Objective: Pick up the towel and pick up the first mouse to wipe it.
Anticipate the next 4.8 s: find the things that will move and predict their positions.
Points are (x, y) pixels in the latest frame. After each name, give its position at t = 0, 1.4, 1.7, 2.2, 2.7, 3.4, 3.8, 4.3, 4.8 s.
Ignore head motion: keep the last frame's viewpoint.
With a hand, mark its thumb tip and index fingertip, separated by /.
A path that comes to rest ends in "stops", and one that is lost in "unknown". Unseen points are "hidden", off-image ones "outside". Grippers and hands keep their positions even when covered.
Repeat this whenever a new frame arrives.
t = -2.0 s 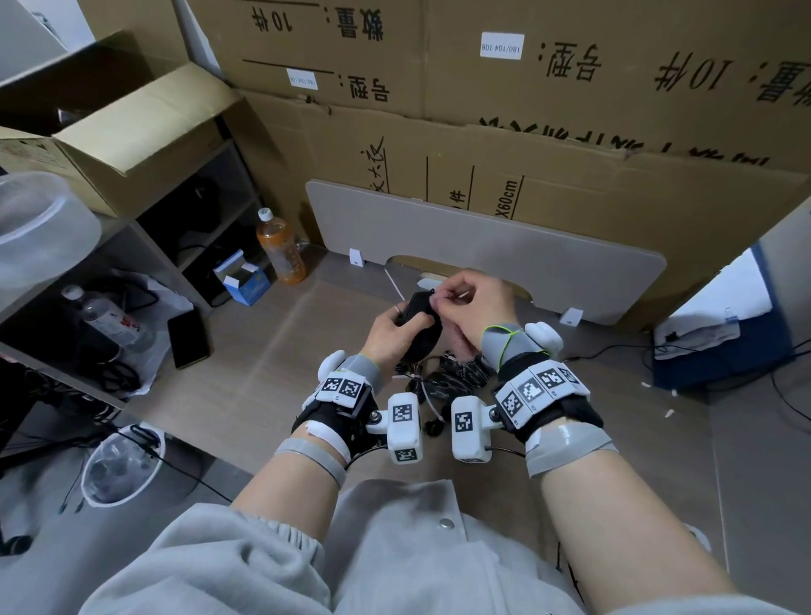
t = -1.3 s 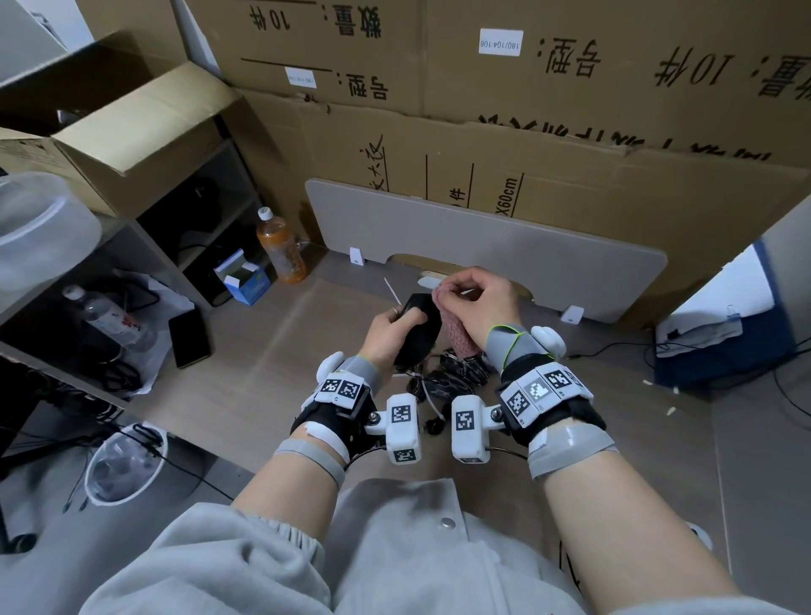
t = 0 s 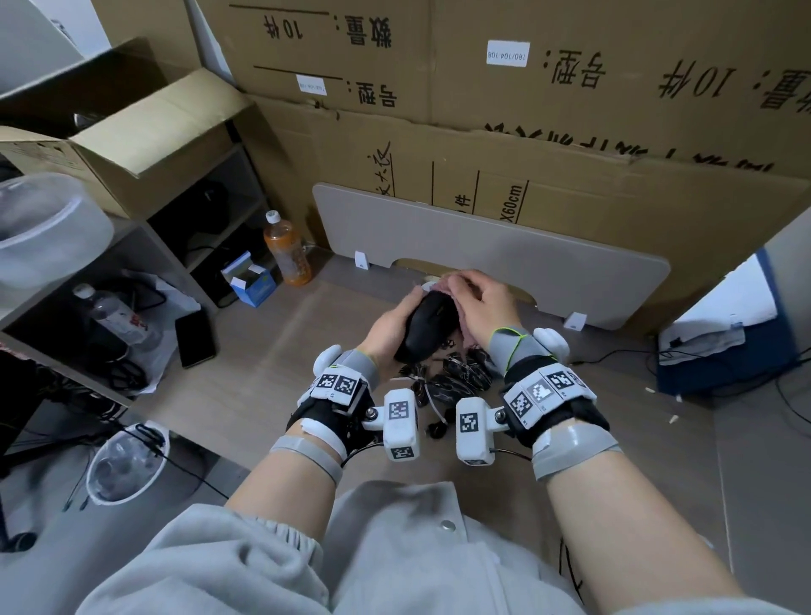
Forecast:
plain black wired mouse: (427, 325) (421, 327) (419, 326) (431, 306) (402, 290) (404, 315) (377, 339) (365, 324) (356, 334)
small pink towel: (459, 317) (425, 284) (416, 292) (450, 281) (414, 282) (422, 335) (391, 328) (378, 331) (359, 336)
left hand: (421, 289)/(442, 307) (418, 291)/(433, 301) (413, 287)/(432, 290) (432, 295)/(431, 297) (377, 279)/(402, 281) (404, 290)/(436, 307) (380, 301)/(400, 315) (352, 293)/(373, 307) (347, 303)/(361, 314)
right hand: (449, 279)/(442, 281) (424, 283)/(418, 279) (413, 293)/(414, 288) (451, 280)/(441, 280) (431, 301)/(410, 275) (407, 327)/(411, 299) (394, 307)/(386, 294) (388, 321)/(386, 309) (359, 316)/(359, 307)

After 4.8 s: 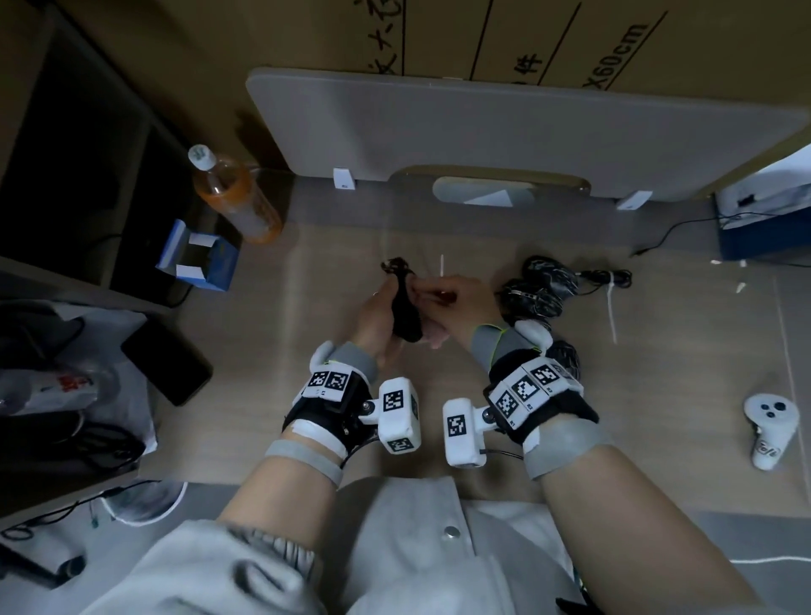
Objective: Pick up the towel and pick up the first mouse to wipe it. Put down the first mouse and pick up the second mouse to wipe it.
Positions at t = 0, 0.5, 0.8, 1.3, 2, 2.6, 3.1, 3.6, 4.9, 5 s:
plain black wired mouse: (405, 308) (390, 302) (397, 319) (406, 323) (400, 323) stops
small pink towel: (433, 325) (464, 335) (508, 347) (537, 340) (531, 321) (525, 301) (558, 317) (621, 297) (578, 302) (562, 303)
black patterned wired mouse: hidden hidden hidden (520, 326) (511, 326) (500, 284) (487, 301) (566, 310) (561, 321) (532, 291)
left hand: (392, 280)/(422, 292) (409, 288)/(396, 281) (425, 309)/(394, 304) (434, 311)/(394, 300) (447, 288)/(429, 282) (456, 276)/(474, 292) (461, 257)/(505, 285) (550, 261)/(570, 293) (587, 268)/(603, 272) (530, 245)/(576, 258)
right hand: (424, 298)/(414, 283) (459, 316)/(451, 311) (529, 313)/(525, 322) (533, 343)/(538, 313) (507, 331)/(535, 314) (490, 312)/(516, 288) (568, 276)/(558, 265) (615, 281)/(609, 269) (571, 274)/(564, 256) (553, 289)/(550, 271)

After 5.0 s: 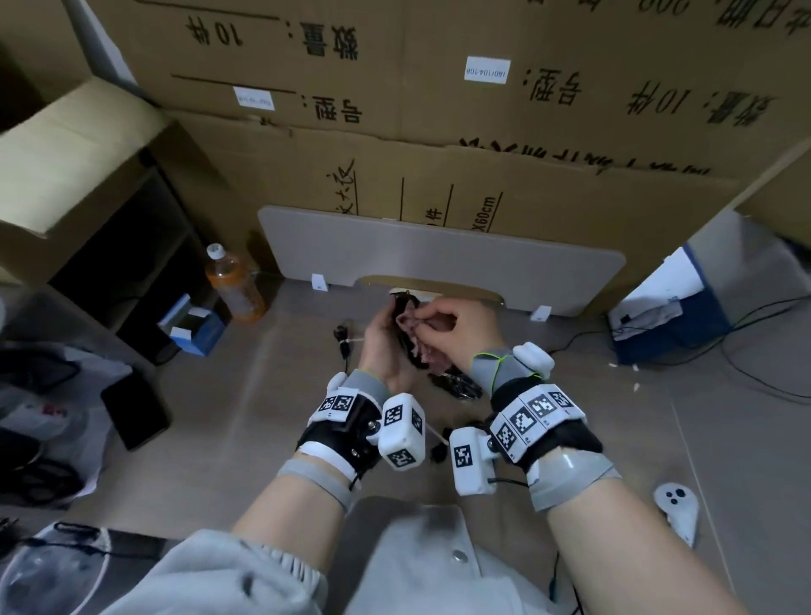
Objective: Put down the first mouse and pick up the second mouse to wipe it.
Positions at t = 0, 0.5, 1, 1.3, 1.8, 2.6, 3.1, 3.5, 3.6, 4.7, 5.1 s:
small pink towel: (424, 337) (457, 350) (498, 353) (476, 344) (452, 379) (473, 356) (461, 347) (477, 354) (474, 357) (476, 343) (481, 351)
black patterned wired mouse: (409, 332) (426, 337) (459, 342) (456, 358) (435, 314) (442, 321) (444, 323) (437, 323) (440, 324) (462, 365) (448, 340)
left hand: (405, 300)/(435, 311) (408, 302)/(444, 324) (458, 308)/(478, 329) (463, 317)/(490, 338) (425, 284)/(447, 308) (419, 283)/(469, 316) (445, 297)/(478, 318) (410, 290)/(460, 316) (421, 290)/(468, 320) (466, 310)/(498, 345) (428, 303)/(474, 331)
right hand: (418, 327)/(415, 315) (459, 324)/(454, 313) (497, 315)/(494, 309) (473, 317)/(473, 303) (439, 365)/(442, 359) (464, 350)/(466, 324) (448, 337)/(459, 315) (468, 352)/(473, 329) (462, 352)/(469, 331) (464, 324)/(469, 308) (475, 347)/(479, 333)

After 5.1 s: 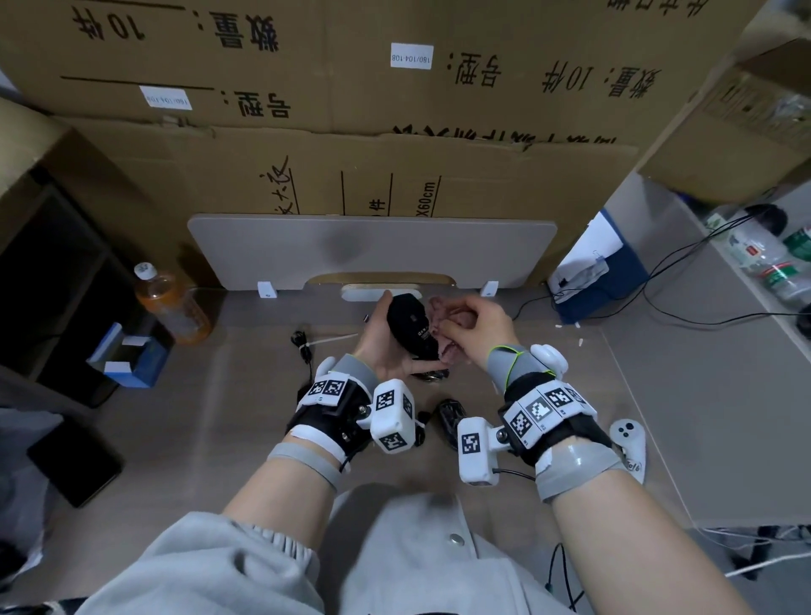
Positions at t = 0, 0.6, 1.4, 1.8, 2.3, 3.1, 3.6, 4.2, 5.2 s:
small pink towel: (446, 330) (442, 339) (481, 330) (489, 334) (444, 320) (366, 311) (450, 299) (449, 293) (404, 334)
black patterned wired mouse: (413, 325) (426, 340) (461, 331) (462, 336) (419, 330) (338, 308) (406, 308) (403, 309) (376, 323)
left hand: (388, 292)/(435, 312) (428, 295)/(465, 320) (453, 284)/(488, 320) (448, 312)/(486, 318) (392, 301)/(433, 310) (310, 283)/(353, 303) (375, 285)/(416, 296) (380, 281)/(420, 305) (369, 282)/(406, 313)
right hand: (440, 326)/(442, 313) (433, 310)/(435, 304) (476, 300)/(474, 294) (482, 333)/(481, 321) (441, 298)/(436, 294) (377, 313)/(344, 294) (443, 312)/(432, 287) (434, 310)/(427, 280) (391, 325)/(389, 314)

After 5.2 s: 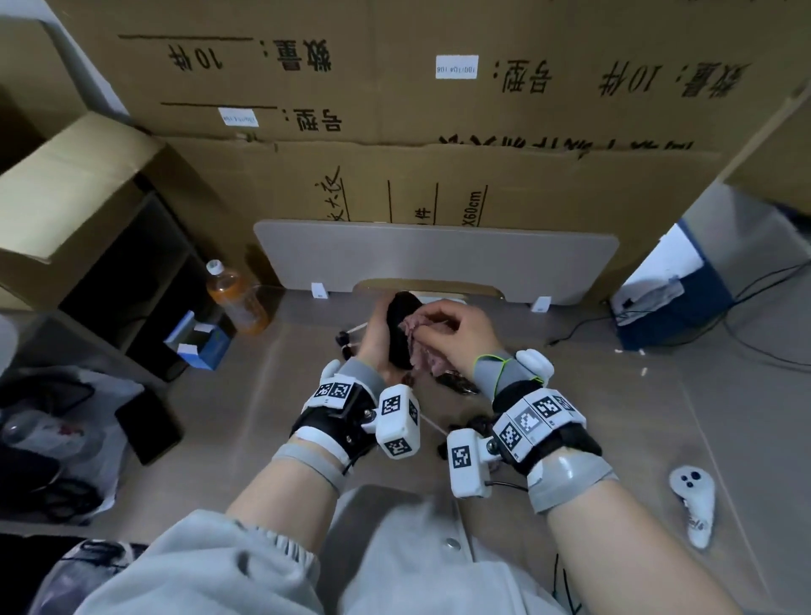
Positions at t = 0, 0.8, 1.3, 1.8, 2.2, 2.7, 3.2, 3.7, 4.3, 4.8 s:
small pink towel: (427, 342) (512, 310) (430, 297) (428, 295) (492, 299) (474, 301) (432, 300) (455, 301) (422, 314) (409, 309)
black patterned wired mouse: (403, 328) (483, 343) (399, 331) (395, 325) (447, 320) (432, 320) (406, 303) (418, 303) (400, 311) (392, 298)
left hand: (398, 288)/(435, 321) (466, 290)/(504, 335) (397, 277)/(424, 322) (390, 275)/(421, 314) (435, 268)/(462, 296) (408, 270)/(432, 297) (365, 256)/(412, 289) (386, 283)/(424, 290) (389, 294)/(427, 301) (368, 273)/(422, 299)
right hand: (415, 332)/(413, 320) (499, 308)/(494, 305) (420, 300)/(406, 286) (420, 292)/(405, 281) (487, 295)/(474, 283) (463, 295)/(451, 282) (416, 284)/(416, 269) (445, 301)/(436, 279) (417, 314)/(407, 298) (399, 305)/(389, 292)

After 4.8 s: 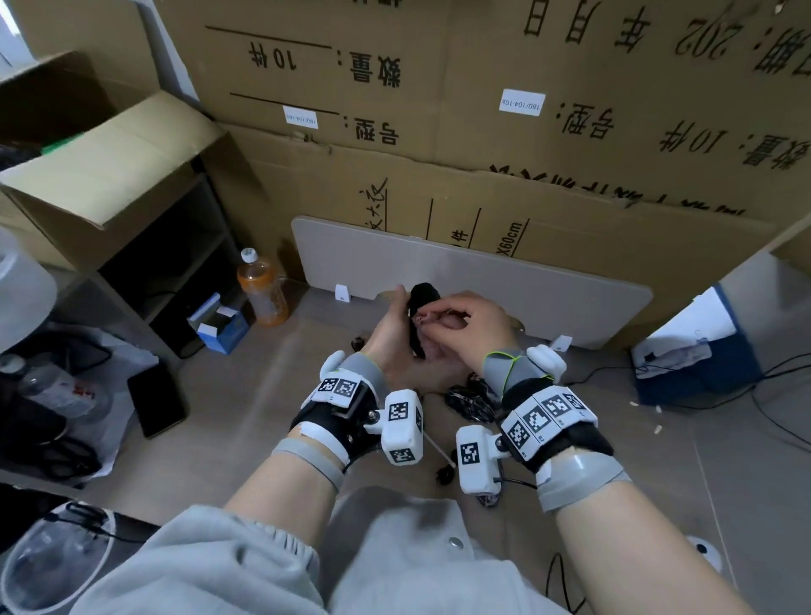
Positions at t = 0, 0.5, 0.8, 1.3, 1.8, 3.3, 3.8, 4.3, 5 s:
small pink towel: (438, 330) (475, 316) (483, 322) (481, 339) (483, 335) (481, 331) (485, 340) (471, 327) (481, 336)
black patterned wired mouse: (422, 316) (438, 328) (448, 336) (439, 331) (449, 334) (443, 331) (444, 335) (443, 340) (444, 342)
left hand: (402, 288)/(453, 322) (432, 289)/(457, 312) (443, 304)/(462, 318) (429, 299)/(443, 314) (463, 318)/(459, 315) (461, 316)/(452, 314) (459, 326)/(453, 318) (464, 321)/(459, 319) (464, 332)/(458, 326)
right hand: (428, 324)/(421, 310) (486, 286)/(485, 281) (472, 305)/(485, 290) (476, 318)/(482, 312) (490, 299)/(486, 302) (475, 301)/(477, 297) (474, 314)/(469, 307) (463, 304)/(465, 292) (472, 304)/(473, 299)

